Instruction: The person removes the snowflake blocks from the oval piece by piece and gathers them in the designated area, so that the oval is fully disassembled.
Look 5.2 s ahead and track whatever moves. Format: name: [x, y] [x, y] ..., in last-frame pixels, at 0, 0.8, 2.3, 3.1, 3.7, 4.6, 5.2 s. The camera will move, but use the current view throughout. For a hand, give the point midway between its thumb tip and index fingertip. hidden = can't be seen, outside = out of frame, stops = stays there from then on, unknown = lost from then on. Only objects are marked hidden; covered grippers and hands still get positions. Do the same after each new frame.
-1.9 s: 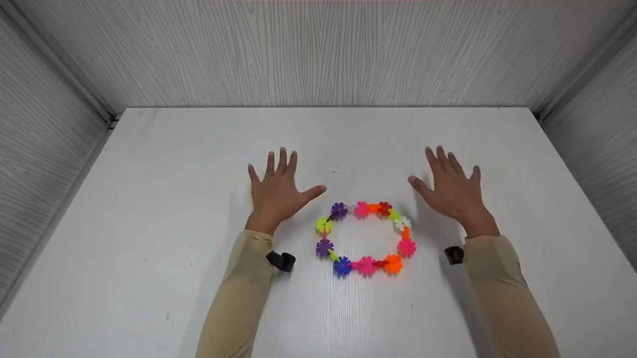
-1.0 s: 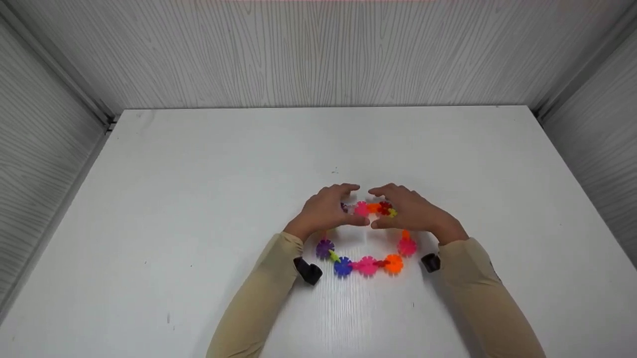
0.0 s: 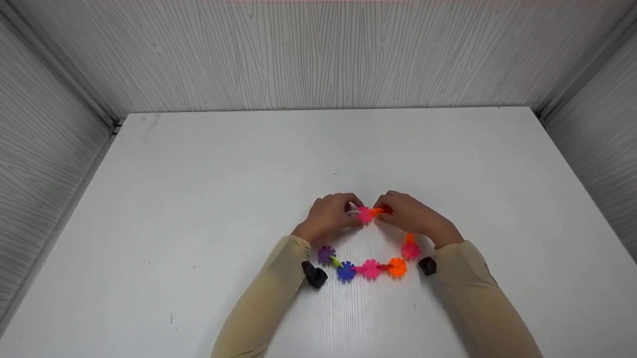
pink snowflake block: [365, 215] [365, 211] [353, 207] [362, 211] [369, 208] [370, 209] [377, 204]
white snowflake block: [354, 212] [353, 209] [342, 204] [352, 207] [358, 205] [359, 206] [363, 202]

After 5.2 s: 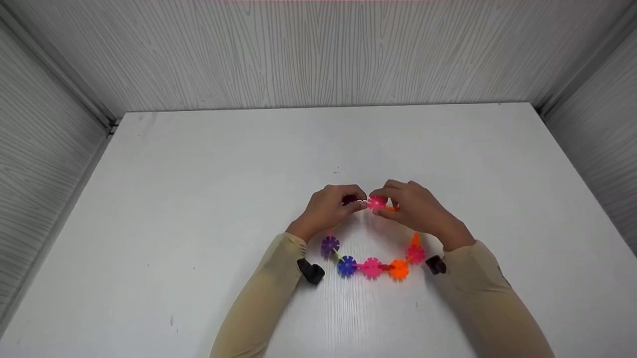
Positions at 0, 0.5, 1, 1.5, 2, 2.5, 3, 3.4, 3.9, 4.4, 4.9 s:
multicolored snowflake block chain: [372, 266] [347, 265] [352, 267] [353, 267] [355, 266] [356, 267] stops
pink snowflake block: [377, 203] [423, 190] [422, 187] [424, 184] [419, 188] [418, 193] stops
white snowflake block: [363, 201] [338, 200] [342, 204] [347, 203] [350, 204] [357, 206] [355, 206] [355, 206] [356, 207] stops
purple snowflake block: [348, 200] [323, 198] [327, 200] [334, 203] [336, 203] [343, 205] [341, 204] [342, 204] [342, 206] stops
left hand: [362, 200] [336, 198] [341, 203] [339, 202] [337, 200] [341, 203] stops
right hand: [368, 203] [413, 189] [413, 185] [417, 182] [412, 185] [410, 190] [410, 191] [407, 187] [393, 183] [379, 189] [366, 201]

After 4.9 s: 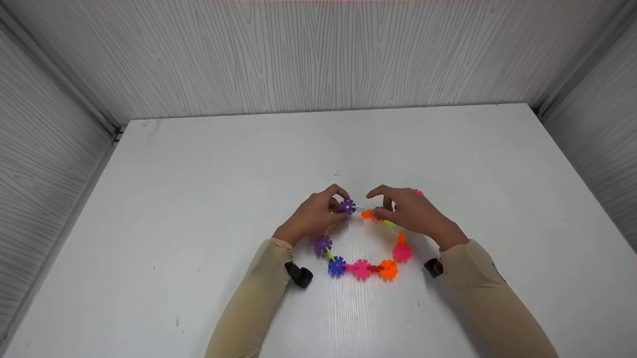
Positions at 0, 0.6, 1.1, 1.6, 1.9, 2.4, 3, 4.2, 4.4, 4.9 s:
multicolored snowflake block chain: [361, 268] [362, 268] [367, 269] [370, 267] [352, 265] [352, 265] [351, 264] [346, 263] stops
white snowflake block: [360, 208] [362, 208] [367, 205] [384, 196] [428, 187] [439, 186] [463, 184] [452, 194] stops
right hand: [366, 202] [359, 207] [366, 204] [389, 193] [430, 184] [439, 180] [453, 177] [449, 187] stops

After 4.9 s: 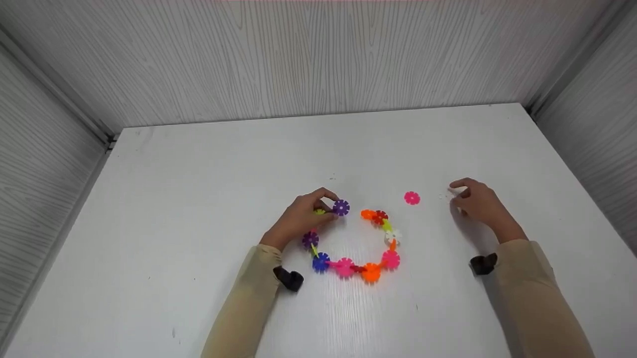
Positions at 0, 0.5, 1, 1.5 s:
right hand: [446, 188] [434, 181] [396, 187] unknown

